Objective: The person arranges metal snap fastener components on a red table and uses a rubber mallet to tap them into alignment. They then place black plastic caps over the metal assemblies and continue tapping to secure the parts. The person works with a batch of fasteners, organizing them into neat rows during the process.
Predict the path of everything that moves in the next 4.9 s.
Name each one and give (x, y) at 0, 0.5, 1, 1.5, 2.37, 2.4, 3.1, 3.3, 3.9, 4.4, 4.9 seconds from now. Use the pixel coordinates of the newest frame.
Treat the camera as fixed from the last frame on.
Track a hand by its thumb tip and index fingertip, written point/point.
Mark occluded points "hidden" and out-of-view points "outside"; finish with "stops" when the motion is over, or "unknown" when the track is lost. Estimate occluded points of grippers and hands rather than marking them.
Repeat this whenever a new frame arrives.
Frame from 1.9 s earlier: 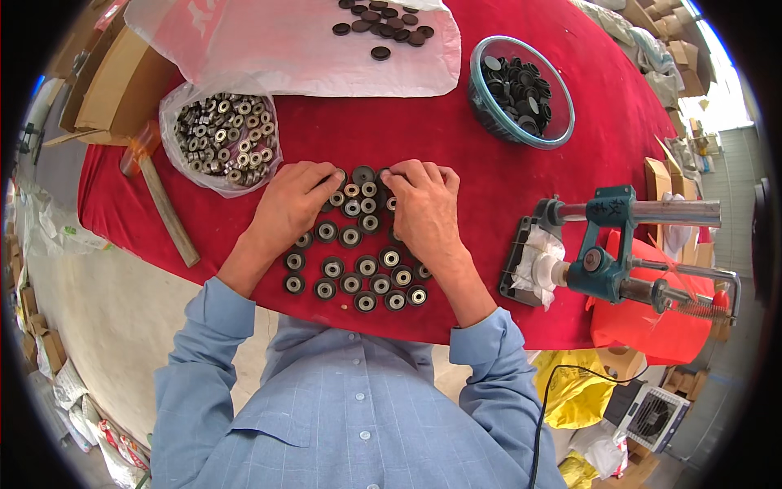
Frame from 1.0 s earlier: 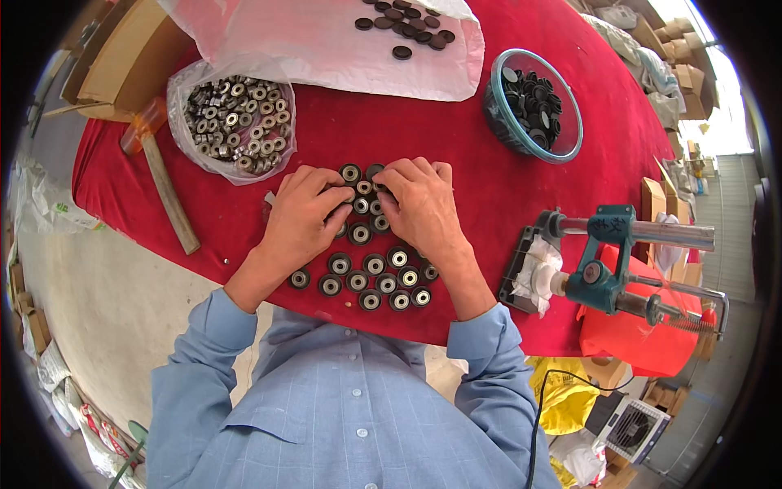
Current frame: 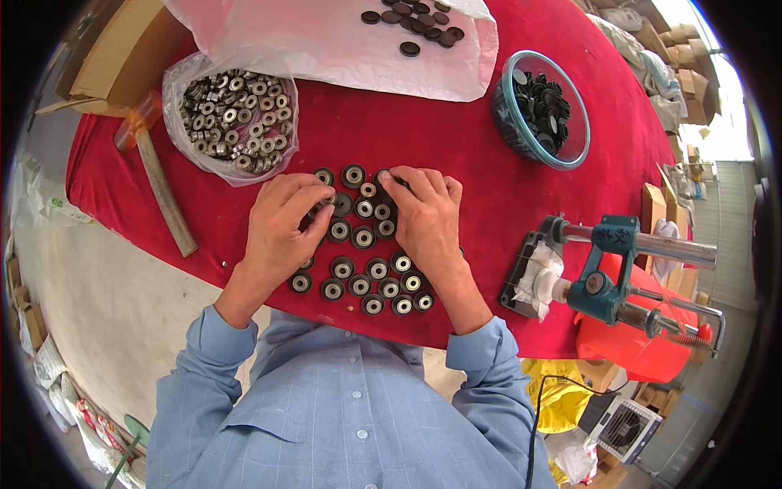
black round part with metal center: (384, 178) (383, 180) (392, 145) stops
left hand: (325, 209)/(329, 191) (333, 213)/(335, 201) (338, 213)/(343, 201) (318, 228)/(341, 203) (318, 222)/(339, 201) (319, 219)/(339, 199) (341, 200)/(349, 178) (325, 200)/(328, 179) (327, 214)/(335, 193) (249, 151)/(248, 132) (249, 146)/(247, 131)
right hand: (401, 200)/(387, 177) (397, 211)/(386, 183) (403, 176)/(396, 145) (367, 197)/(366, 186) (432, 228)/(439, 215) (430, 227)/(435, 214) (390, 209)/(393, 199) (387, 211)/(388, 201) (395, 222)/(390, 203) (368, 218)/(366, 204) (372, 236)/(365, 209)

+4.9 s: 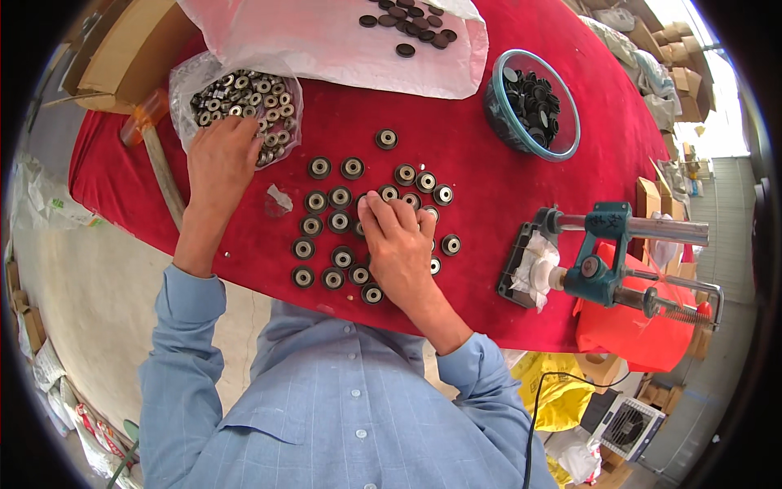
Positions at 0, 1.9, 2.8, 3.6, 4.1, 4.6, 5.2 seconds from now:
batch of black round parts with metal centers: (354, 230) (377, 233) (376, 201) stops
black round part with metal center: (386, 139) (386, 139) (386, 139) (386, 139) (373, 150) stops
left hand: (252, 142)/(251, 127) (348, 299)/(309, 227) (361, 253)/(329, 172) (349, 172)/(351, 112) (351, 156)/(364, 131) (324, 206)/(313, 145) (335, 252)/(309, 179)
right hand: (371, 227)/(364, 201) (429, 231)/(438, 197) (372, 246)/(426, 191) (405, 162)/(413, 122) (411, 155)/(407, 130) (433, 220)/(465, 173) unknown

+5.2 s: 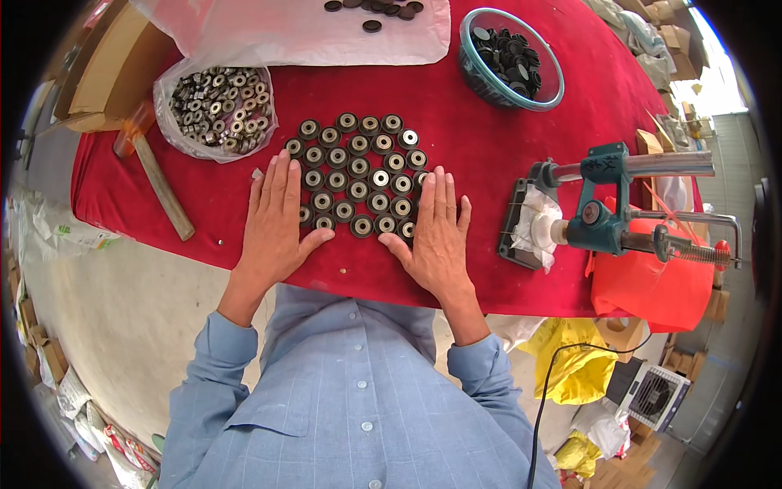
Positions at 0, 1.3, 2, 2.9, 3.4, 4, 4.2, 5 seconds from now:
orange rubber mallet with wooden handle: (148, 163) (148, 163) (113, 182) (470, 174) (436, 153) (463, 170) (477, 164) (457, 206)
left hand: (327, 231)/(292, 160) (230, 204)/(215, 196) (147, 220)/(142, 197) (334, 205)/(304, 150) (343, 224)/(325, 160) stops

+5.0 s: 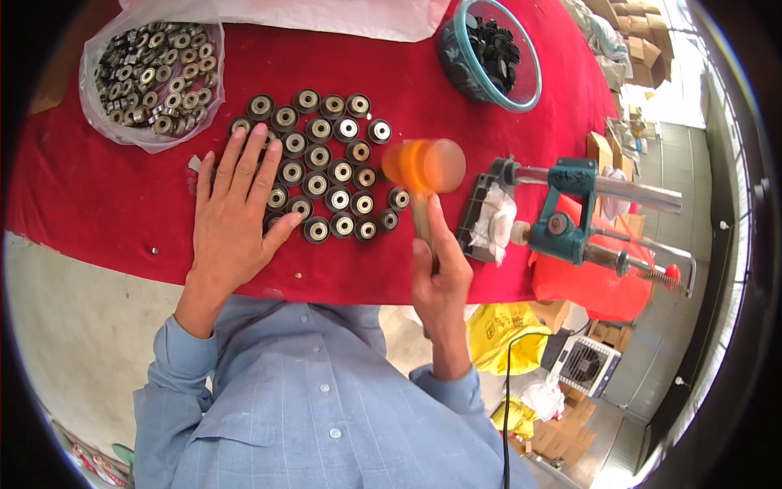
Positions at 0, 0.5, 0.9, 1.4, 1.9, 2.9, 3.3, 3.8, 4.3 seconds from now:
orange rubber mallet with wooden handle: (423, 205) (494, 257) (433, 237) (449, 273) (445, 279) (428, 242) (423, 214) (431, 180) (409, 133)
right hand: (428, 249)/(447, 202) (476, 298)/(504, 257) (426, 279)/(443, 235) (434, 314)/(457, 283) (434, 319)/(451, 281) (426, 288)/(444, 246) (423, 260)/(438, 215) (418, 229)/(434, 178) (398, 195)/(411, 139)

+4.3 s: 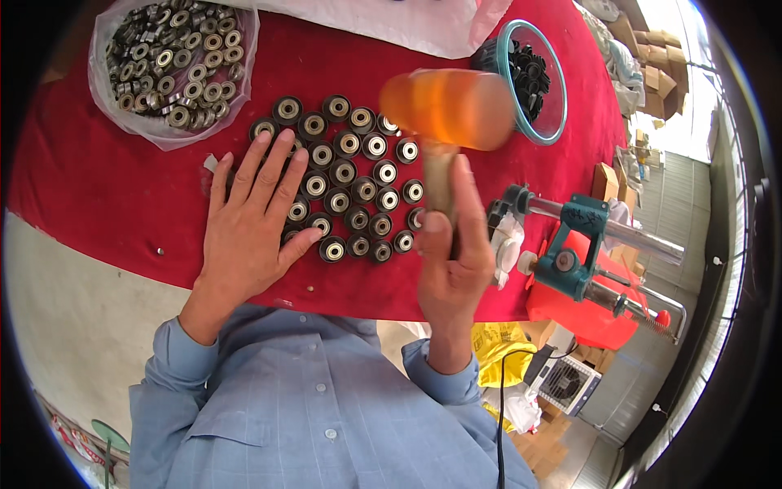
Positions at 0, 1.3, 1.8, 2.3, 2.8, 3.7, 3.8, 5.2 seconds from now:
orange rubber mallet with wooden handle: (440, 156) (414, 143) (415, 146) (417, 143) (426, 136) (422, 144) (431, 155) (429, 257)
right hand: (421, 218)/(443, 164) (423, 203)/(438, 147) (422, 196)/(433, 144) (424, 195)/(441, 145) (427, 195)/(445, 143) (426, 202)/(437, 151) (436, 210)/(447, 159) (426, 297)/(446, 262)

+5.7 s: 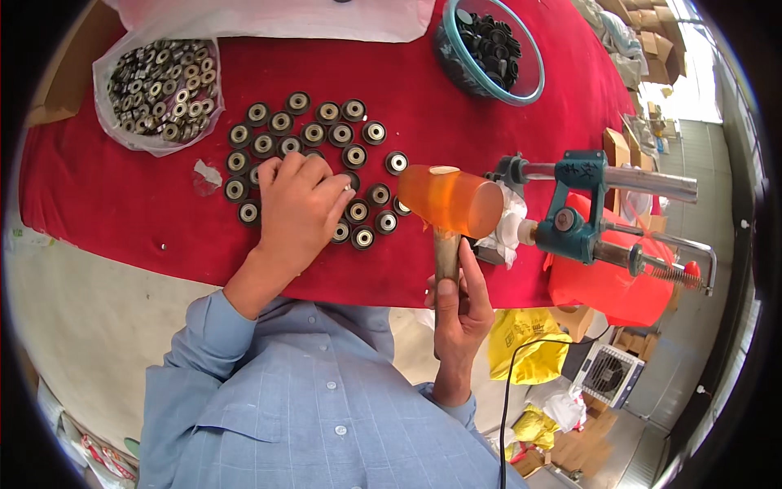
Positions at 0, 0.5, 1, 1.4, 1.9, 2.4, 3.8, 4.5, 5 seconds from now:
orange rubber mallet with wooden handle: (446, 242) (436, 244) (426, 237) (382, 222) (384, 223) (387, 255) (392, 278) (350, 261) (382, 224)
left hand: (345, 195)/(345, 181) (341, 201)/(348, 183) (334, 223)/(344, 190) (283, 232)/(251, 168) (274, 246)/(271, 213) (272, 243)/(279, 225) stops
right hand: (443, 280)/(463, 242) (430, 282)/(448, 248) (422, 279)/(439, 240) (392, 268)/(399, 222) (393, 268)/(402, 221) (394, 299)/(399, 258) (400, 320)/(401, 289) (365, 298)/(360, 252) (386, 267)/(396, 225)

